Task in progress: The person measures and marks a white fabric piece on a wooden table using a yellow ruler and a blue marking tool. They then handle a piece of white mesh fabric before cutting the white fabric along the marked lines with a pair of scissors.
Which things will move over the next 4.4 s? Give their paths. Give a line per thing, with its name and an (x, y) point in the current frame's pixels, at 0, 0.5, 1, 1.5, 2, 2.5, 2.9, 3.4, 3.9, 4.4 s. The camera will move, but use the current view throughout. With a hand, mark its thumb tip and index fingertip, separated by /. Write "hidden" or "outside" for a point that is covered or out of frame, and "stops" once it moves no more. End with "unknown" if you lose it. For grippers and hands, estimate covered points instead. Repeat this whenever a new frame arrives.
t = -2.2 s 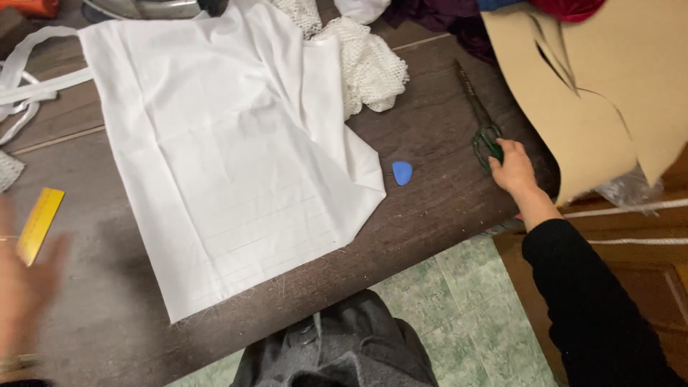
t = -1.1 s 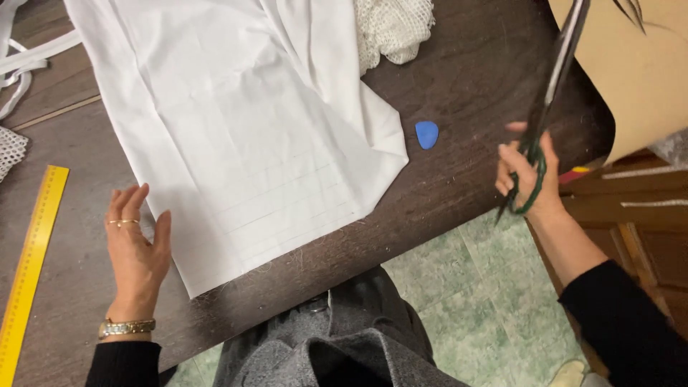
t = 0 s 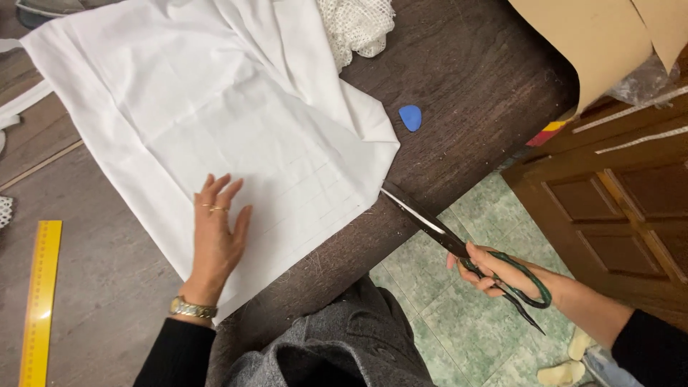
large scissors with green handle: (456, 245) (463, 268) (440, 265) (422, 249) (417, 243) (418, 242) (418, 245) (457, 251) (453, 152) (443, 150)
left hand: (251, 210)/(244, 182) (326, 207)/(317, 171) (341, 206)/(331, 169) stops
right hand: (472, 243)/(458, 269) (474, 258)/(466, 297) (448, 266)/(428, 279) (427, 255)/(420, 275) (420, 249)/(418, 270) (419, 248)/(417, 268) (420, 251)/(414, 267) (468, 253)/(450, 275) (456, 149)/(432, 168) (445, 151)/(425, 169)

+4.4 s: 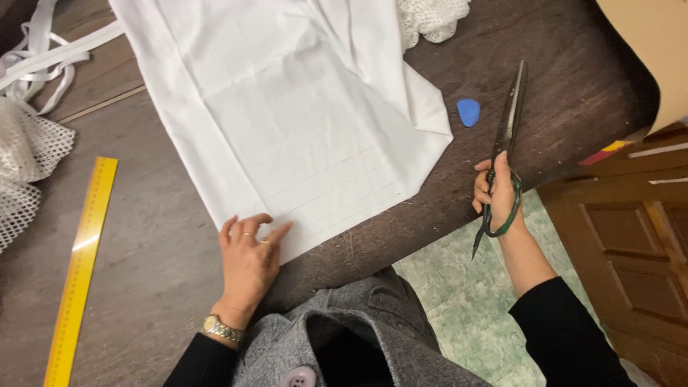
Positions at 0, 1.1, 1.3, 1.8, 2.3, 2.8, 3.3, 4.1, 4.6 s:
left hand: (275, 241)/(289, 227) (307, 245)/(322, 234) (307, 244)/(322, 233) (306, 246)/(322, 233) (307, 245)/(321, 233) (307, 245)/(321, 233) (307, 244)/(321, 232) (313, 237)/(327, 221) (344, 209)/(345, 176)
right hand: (504, 152)/(477, 167) (498, 153)/(475, 169) (498, 153)/(475, 169) (497, 154)/(474, 170) (497, 154)/(474, 170) (496, 154)/(475, 170) (497, 156)/(474, 170) (491, 158)/(474, 174) (488, 156)/(471, 171)

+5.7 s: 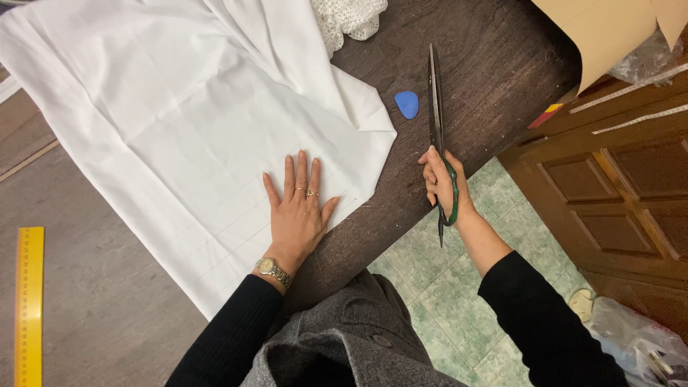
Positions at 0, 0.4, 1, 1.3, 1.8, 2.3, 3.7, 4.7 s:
large scissors with green handle: (437, 140) (436, 140) (433, 194) (448, 243) (424, 244) (413, 229) (424, 236) (403, 217)
right hand: (430, 147)/(419, 162) (426, 149)/(420, 164) (427, 203)/(427, 215) (437, 227)/(434, 244) (429, 249)/(427, 273) (416, 235)/(417, 258) (423, 241)/(423, 263) (396, 219)/(396, 225)

